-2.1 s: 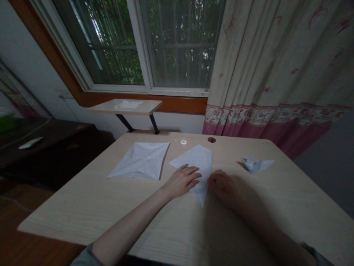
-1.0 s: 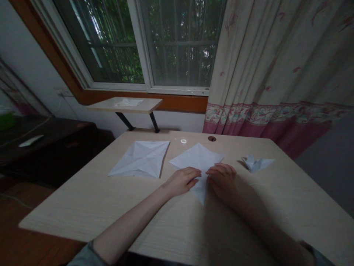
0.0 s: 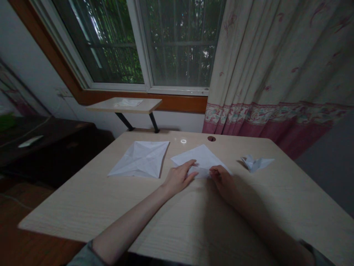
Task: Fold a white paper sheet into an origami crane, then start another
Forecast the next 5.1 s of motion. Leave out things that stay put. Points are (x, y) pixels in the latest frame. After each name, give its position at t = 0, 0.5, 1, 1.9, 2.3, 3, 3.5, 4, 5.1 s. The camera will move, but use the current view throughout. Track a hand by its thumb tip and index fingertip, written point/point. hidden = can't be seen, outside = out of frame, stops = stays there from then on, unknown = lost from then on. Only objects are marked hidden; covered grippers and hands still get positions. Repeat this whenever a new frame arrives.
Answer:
left hand: (196, 173)/(196, 162) (196, 177)/(203, 174) (198, 180)/(206, 174) (193, 175)/(198, 172) (194, 177)/(198, 173) (194, 175)/(198, 171) (192, 175)/(198, 171) (192, 175)/(197, 171) (196, 182)/(192, 182)

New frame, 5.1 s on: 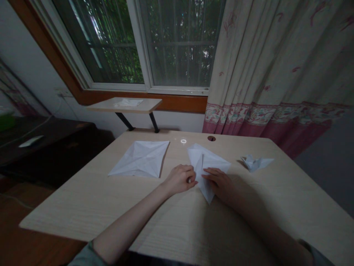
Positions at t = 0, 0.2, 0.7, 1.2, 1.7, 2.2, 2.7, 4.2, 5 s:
left hand: (196, 182)/(192, 182) (197, 183)/(191, 184) (201, 192)/(191, 192) (204, 198)/(192, 197) (207, 207)/(194, 202) (201, 181)/(198, 183) (199, 178)/(198, 179) (203, 188)/(197, 165) (203, 191)/(195, 163)
right hand: (213, 181)/(203, 177) (213, 181)/(202, 177) (212, 181)/(202, 177) (212, 181)/(202, 178) (213, 181)/(203, 177) (212, 181)/(202, 177) (212, 179)/(204, 174) (217, 175)/(209, 169) (222, 166)/(216, 161)

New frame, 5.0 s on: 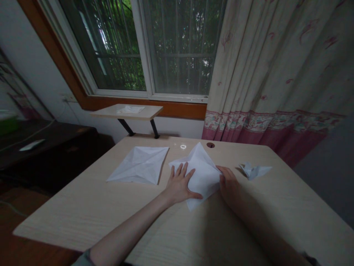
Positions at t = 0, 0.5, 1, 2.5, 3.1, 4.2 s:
white origami paper sheet: (199, 175) (198, 178) (197, 187) (199, 183) (199, 185) (199, 186)
left hand: (202, 199)/(194, 169) (199, 186)/(191, 168) (182, 168)/(181, 155) (196, 182)/(197, 173) (198, 184)/(197, 180) (198, 189)/(200, 175)
right hand: (222, 174)/(215, 168) (220, 177)/(215, 169) (218, 191)/(218, 169) (207, 187)/(201, 182) (208, 188)/(202, 178) (206, 191)/(201, 177)

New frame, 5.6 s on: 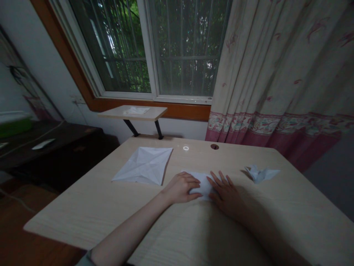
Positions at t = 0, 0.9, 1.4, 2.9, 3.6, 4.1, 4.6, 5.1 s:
left hand: (202, 196)/(202, 189) (194, 183)/(200, 180) (190, 180)/(198, 174) (196, 184)/(197, 175) (202, 200)/(199, 175) (202, 202)/(199, 174) (203, 200)/(200, 175) (195, 175)/(195, 166)
right hand: (210, 193)/(206, 179) (219, 187)/(210, 184) (224, 185)/(217, 177) (215, 182)/(216, 173) (218, 180)/(223, 174) (221, 180)/(220, 170) (223, 179)/(223, 166) (225, 184)/(224, 171)

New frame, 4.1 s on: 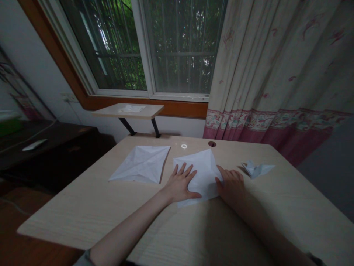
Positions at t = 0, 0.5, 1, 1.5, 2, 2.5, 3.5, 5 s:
white origami paper sheet: (200, 176) (201, 176) (200, 183) (198, 188) (194, 190) (195, 188) (200, 186) (203, 185)
left hand: (200, 199)/(197, 172) (201, 197)/(198, 173) (193, 173)/(193, 164) (183, 166)/(184, 158) (183, 166)/(187, 163) (189, 173)/(193, 166) (192, 176)/(195, 167) (201, 189)/(200, 173)
right hand: (219, 176)/(218, 167) (220, 175)/(221, 162) (223, 180)/(221, 167) (228, 194)/(218, 170) (211, 191)/(202, 183) (206, 191)/(196, 186) (213, 185)/(205, 176) (207, 187)/(204, 173)

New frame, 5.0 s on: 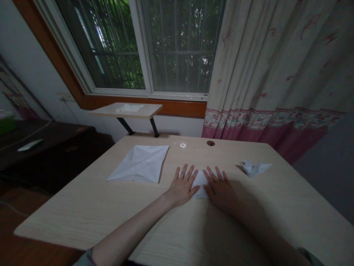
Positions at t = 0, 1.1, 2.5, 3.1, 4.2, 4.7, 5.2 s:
left hand: (200, 187)/(199, 172) (200, 200)/(201, 184) (194, 176)/(194, 171) (195, 180)/(193, 179) (187, 181)/(197, 171) (186, 178)/(193, 176) (187, 177)/(194, 173)
right hand: (205, 186)/(203, 172) (207, 188)/(203, 176) (220, 180)/(217, 177) (222, 183)/(217, 179) (226, 185)/(216, 176) (225, 182)/(217, 178) (222, 181)/(218, 172)

